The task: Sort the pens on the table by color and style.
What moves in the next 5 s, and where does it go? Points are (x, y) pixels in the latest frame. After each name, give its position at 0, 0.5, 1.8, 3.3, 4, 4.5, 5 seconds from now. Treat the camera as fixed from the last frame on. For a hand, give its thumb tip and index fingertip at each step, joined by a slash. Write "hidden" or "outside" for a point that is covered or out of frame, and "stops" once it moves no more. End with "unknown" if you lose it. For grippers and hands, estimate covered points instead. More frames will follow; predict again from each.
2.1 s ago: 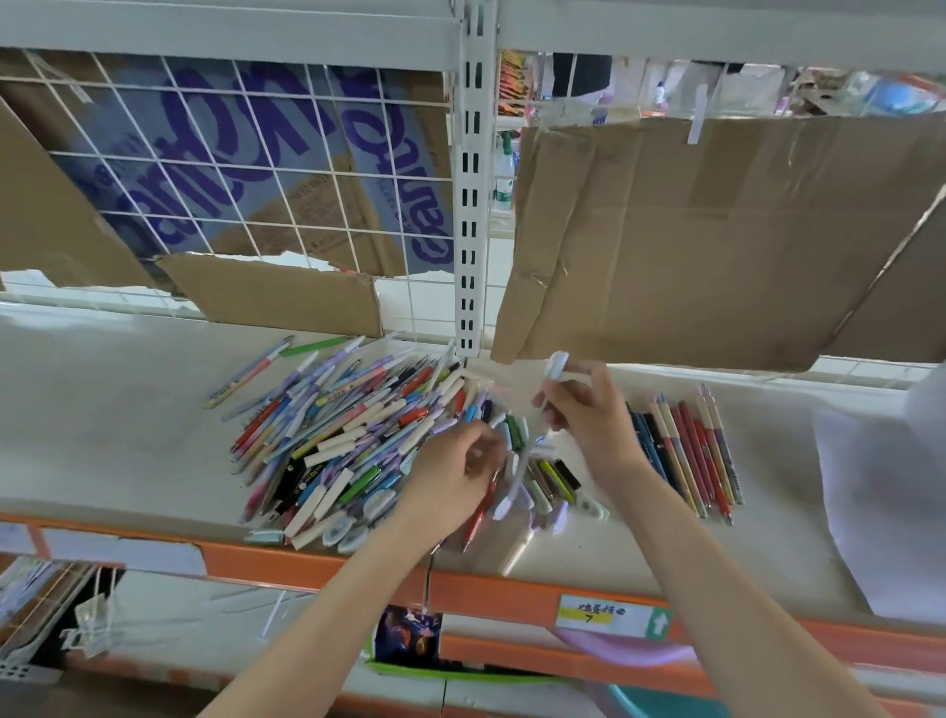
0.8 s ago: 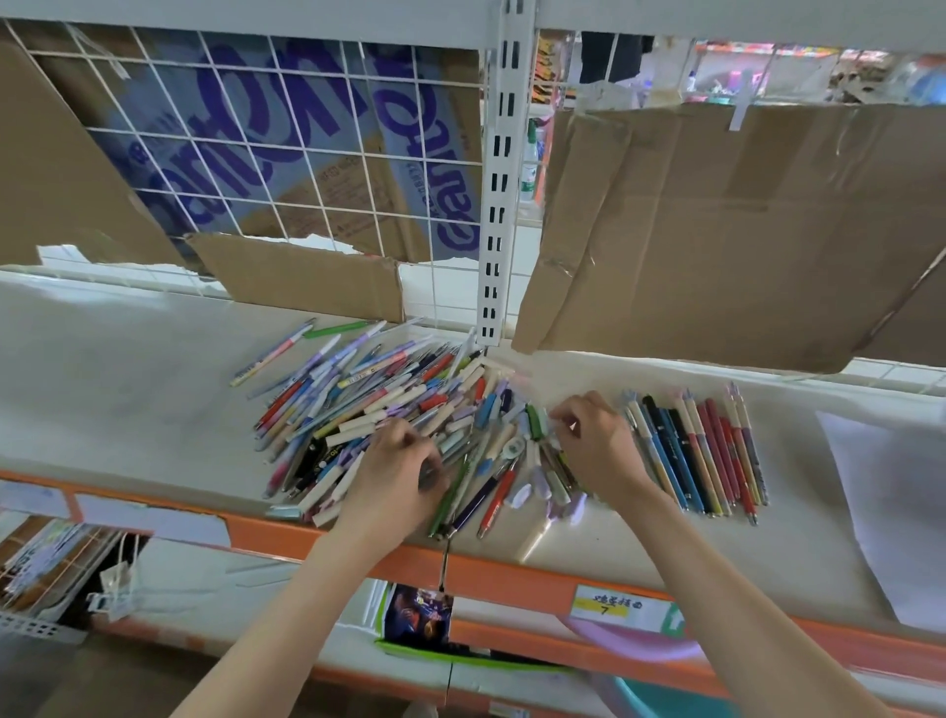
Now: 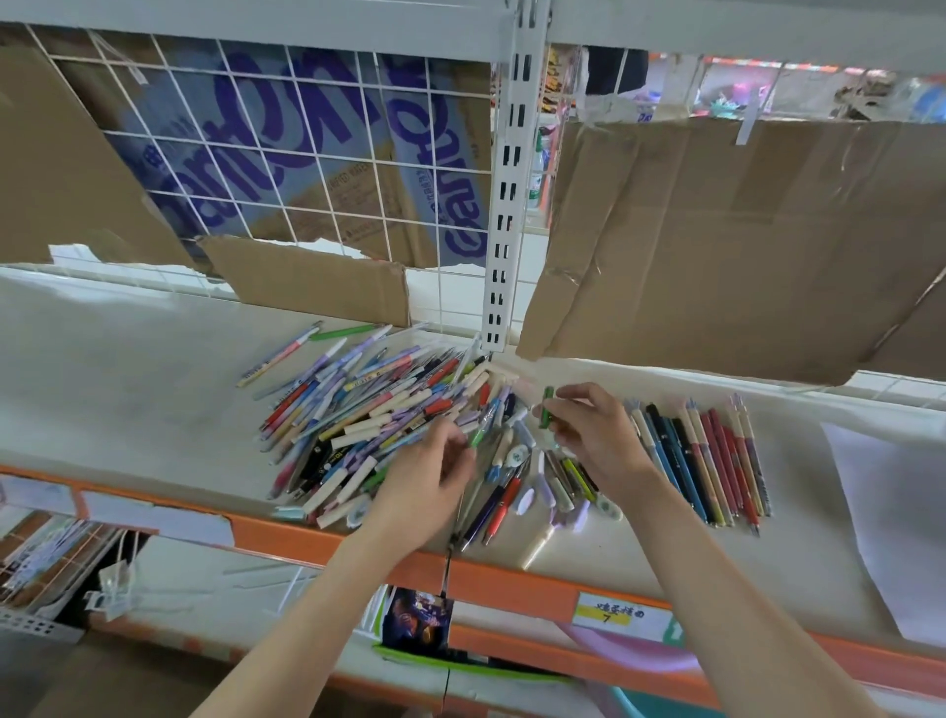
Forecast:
green pen: (480, 429) (515, 427) (628, 441) (621, 435) stops
pale blue-white pen: hidden hidden hidden (467, 427) (476, 421) (505, 431) (613, 462)
green pen cap: (547, 407) (550, 401) (615, 394) hidden hidden (614, 424) hidden
left hand: (474, 451)/(470, 452) (487, 451)/(485, 452) (485, 444)/(491, 442) (447, 436)/(442, 441) (462, 434)/(460, 438) (492, 432)/(500, 438) (456, 446)/(461, 442)
right hand: (547, 404)/(549, 397) (546, 409)/(540, 395) (604, 399)/(614, 381) (518, 411)/(523, 407) (509, 410)/(501, 404) (525, 384)/(516, 395) (577, 389)/(585, 379)

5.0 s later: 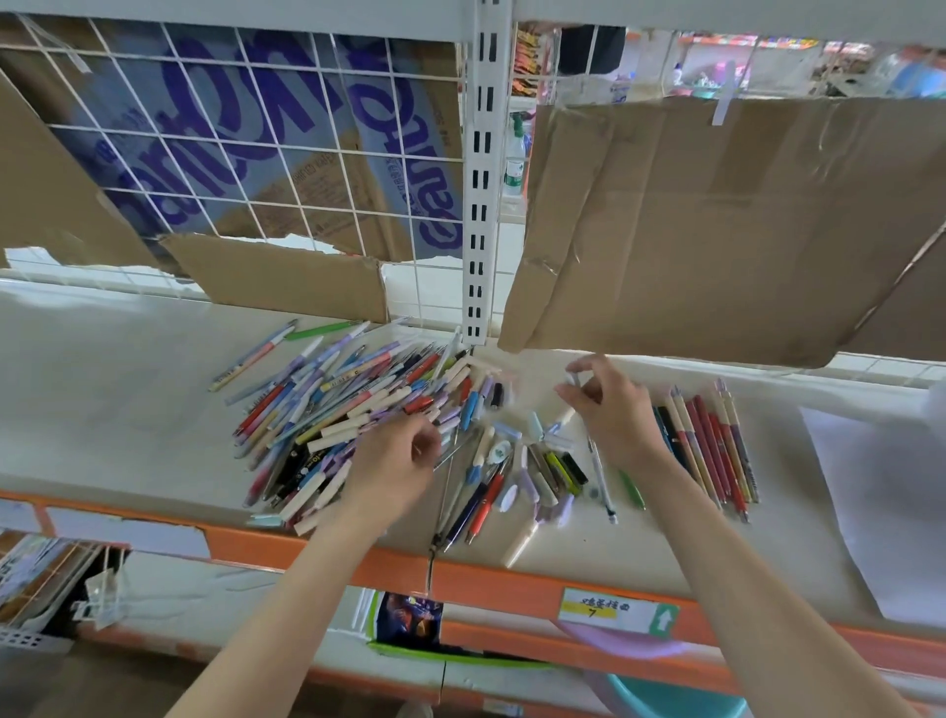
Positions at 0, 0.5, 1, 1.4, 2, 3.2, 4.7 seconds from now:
green pen: (631, 487) (642, 502) (643, 492) (643, 481) (644, 458) stops
pale blue-white pen: (596, 454) (644, 510) hidden hidden hidden hidden hidden
translucent pale green pen: hidden hidden (498, 427) (491, 429) (492, 426) (648, 496) (593, 459)
red pen: (486, 505) (486, 505) (486, 505) (486, 505) (486, 505) (486, 505) (445, 473)
dark navy pen: (466, 514) (466, 514) (466, 514) (466, 514) (466, 514) (466, 514) (425, 483)
left hand: (437, 444)/(442, 440) (445, 453)/(446, 436) (465, 444)/(464, 440) (463, 442)/(465, 439) (467, 437)/(465, 445) (618, 489)/(610, 473) (443, 486)/(425, 464)
right hand: (558, 381)/(566, 371) (601, 423)/(586, 407) (531, 419)/(529, 415) (531, 410)/(524, 405) (515, 413)/(509, 421) (600, 445)/(600, 414) (525, 454)/(516, 451)

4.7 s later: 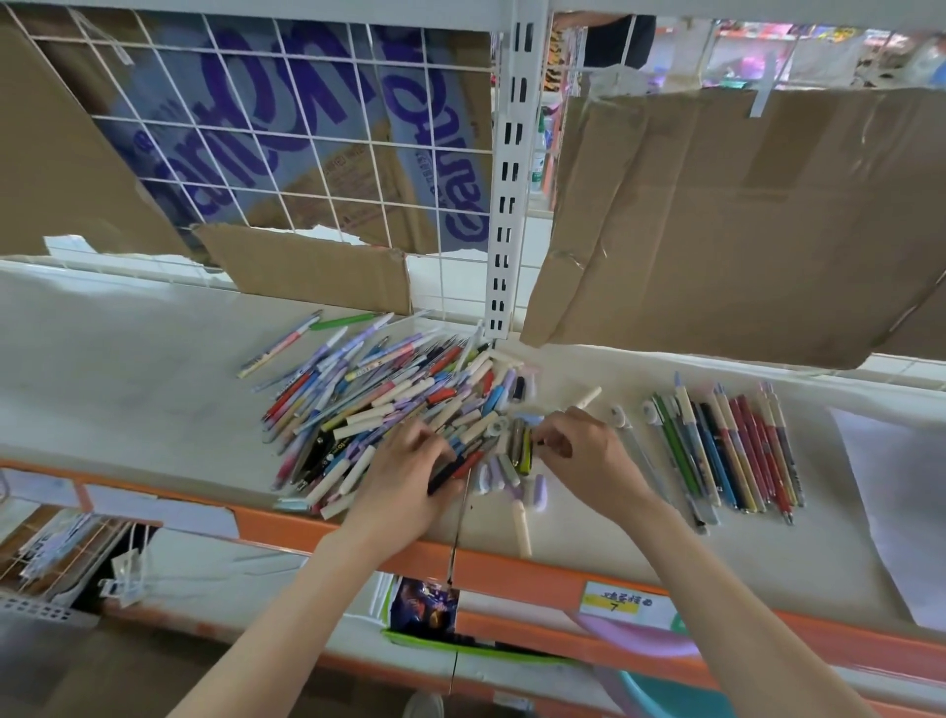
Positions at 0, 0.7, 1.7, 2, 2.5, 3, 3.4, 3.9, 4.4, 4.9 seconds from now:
red pen: (467, 463) (460, 451) (454, 420) (459, 419) (507, 411) (640, 471) (643, 455) (648, 434) stops
dark navy pen: (448, 472) hidden (444, 485) (444, 485) (459, 470) (472, 457) (463, 459) (452, 442) (458, 427) (478, 422)
left hand: (465, 476)/(448, 455) (440, 458)/(435, 464) (431, 433)/(441, 436) (428, 428)/(441, 418) (469, 432)/(475, 445) (464, 441)/(472, 435) (460, 462)/(448, 457) (446, 448)/(440, 452) (447, 438)/(447, 446) (457, 443)/(457, 446)
right hand: (548, 447)/(538, 444) (495, 371)/(505, 373) (483, 408)/(473, 403) (488, 408)/(479, 408) (524, 375)/(525, 385) (626, 426)/(624, 418) (604, 423)/(593, 410) (540, 386)/(520, 390) (525, 398)/(525, 394) (516, 374)/(522, 371)

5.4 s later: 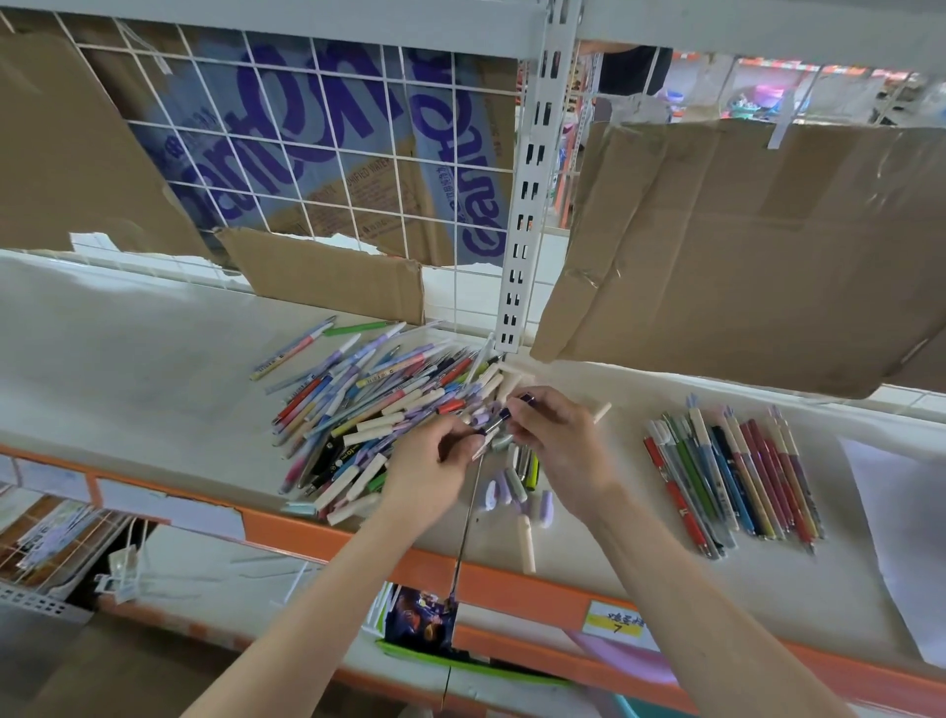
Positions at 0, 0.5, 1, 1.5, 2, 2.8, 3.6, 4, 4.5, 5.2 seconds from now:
dark navy pen: (497, 422) (507, 398) (517, 405) (610, 460) hidden hidden hidden hidden hidden (678, 487)
grey-green pen with pale cap: hidden hidden hidden hidden hidden (482, 435) (506, 454) (513, 463) (510, 458) (505, 460)
mint pen cap: (579, 466) (579, 466) (579, 466) (579, 466) (579, 466) (579, 466) (575, 450) (574, 441) (573, 440) (575, 463)
left hand: (477, 436)/(480, 447) (485, 404)/(496, 441) (488, 412)/(487, 430) (443, 439)/(450, 440) (458, 461)/(456, 445) (454, 446)/(463, 441) (489, 461)/(497, 452) (499, 477)/(509, 466) (495, 472)/(502, 459) (489, 474)/(493, 461)
right hand: (509, 407)/(505, 407) (512, 372)/(504, 388) (513, 381)/(503, 404) (587, 388)/(588, 384) (645, 449)/(636, 431) (544, 417)/(544, 415) (590, 460)/(586, 460) (575, 432)/(571, 425) (581, 431)/(575, 425) (537, 444)/(546, 432)

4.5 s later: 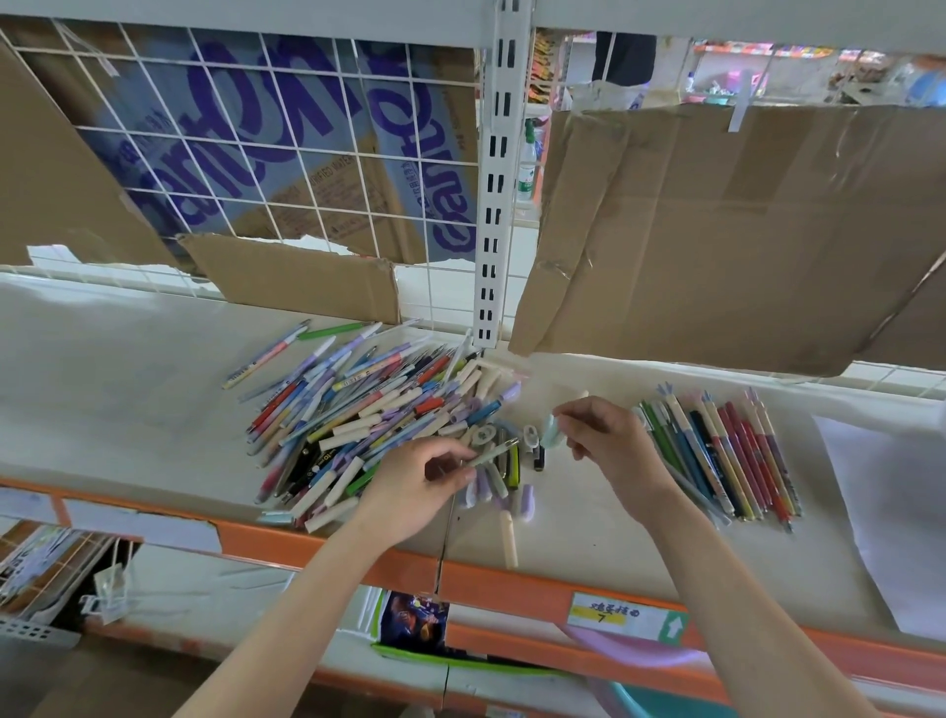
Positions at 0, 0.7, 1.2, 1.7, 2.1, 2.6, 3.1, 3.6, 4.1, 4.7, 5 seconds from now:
grey-green pen with pale cap: (486, 454) (485, 459) (473, 455) (462, 472) (454, 479) (475, 464) (614, 488) (616, 481) (617, 470) stops
mint pen cap: (551, 432) (554, 455) (556, 471) stops
left hand: (474, 469)/(481, 456) (468, 471)/(471, 457) (465, 467)/(470, 455) (461, 469)/(480, 478) (462, 463)/(486, 470) (489, 462)/(496, 466) (427, 451)/(434, 444) (408, 461)/(417, 453) (404, 459)/(401, 453) (390, 448)/(373, 439) (392, 430)/(379, 420)
right hand: (559, 423)/(552, 418) (517, 439)/(525, 426) (530, 426)/(520, 415) (511, 424)/(497, 416) (521, 401)/(500, 392) (509, 393)/(510, 402) (595, 429)/(580, 405) (625, 438)/(614, 412) (456, 439)/(441, 427) (461, 450)/(461, 441) (469, 421)/(460, 407)

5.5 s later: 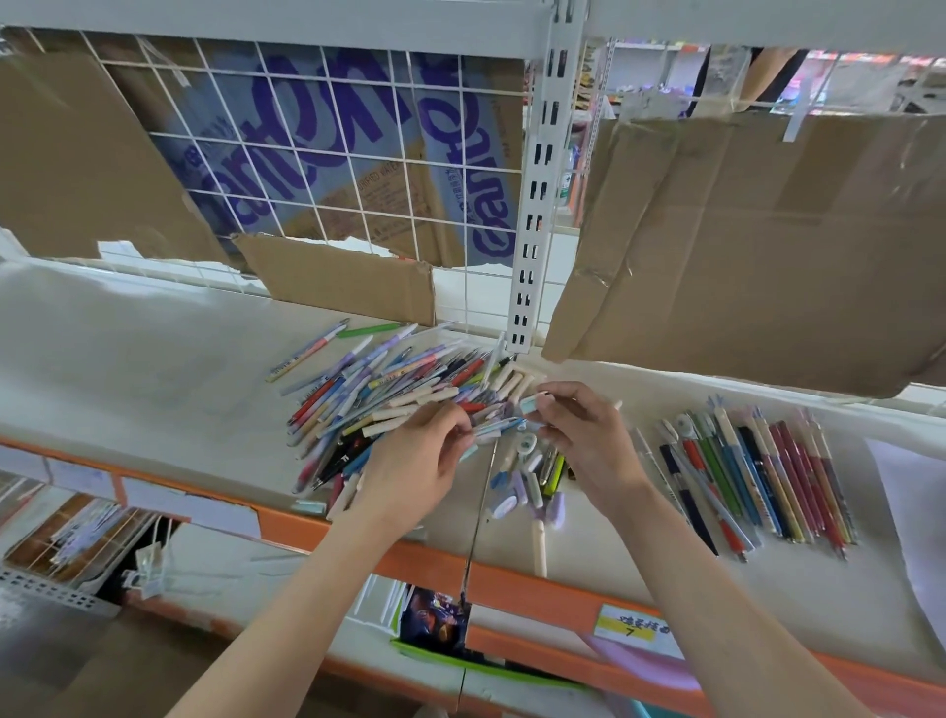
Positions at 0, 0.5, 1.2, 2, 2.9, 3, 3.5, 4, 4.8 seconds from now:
pale blue pen: (494, 429) (501, 430) (500, 431) (557, 418) (667, 497) (667, 497) (667, 497) (667, 497) hidden
lilac pen: hidden hidden hidden hidden (462, 410) (470, 412) (490, 433) (504, 442) (545, 421)
left hand: (468, 431)/(464, 428) (474, 435)/(468, 435) (473, 440)/(471, 439) (469, 416)/(466, 419) (446, 430)/(443, 429) (450, 432)/(449, 436) (464, 446)/(469, 440) (473, 455)/(481, 446) (518, 438)/(527, 451)
right hand: (538, 401)/(535, 393) (533, 403)/(529, 388) (517, 432)/(508, 421) (557, 381)/(568, 365) (512, 461)/(514, 462) (505, 470)/(511, 468) (537, 417)/(532, 405) (525, 436)/(521, 437) (571, 396)/(550, 401)

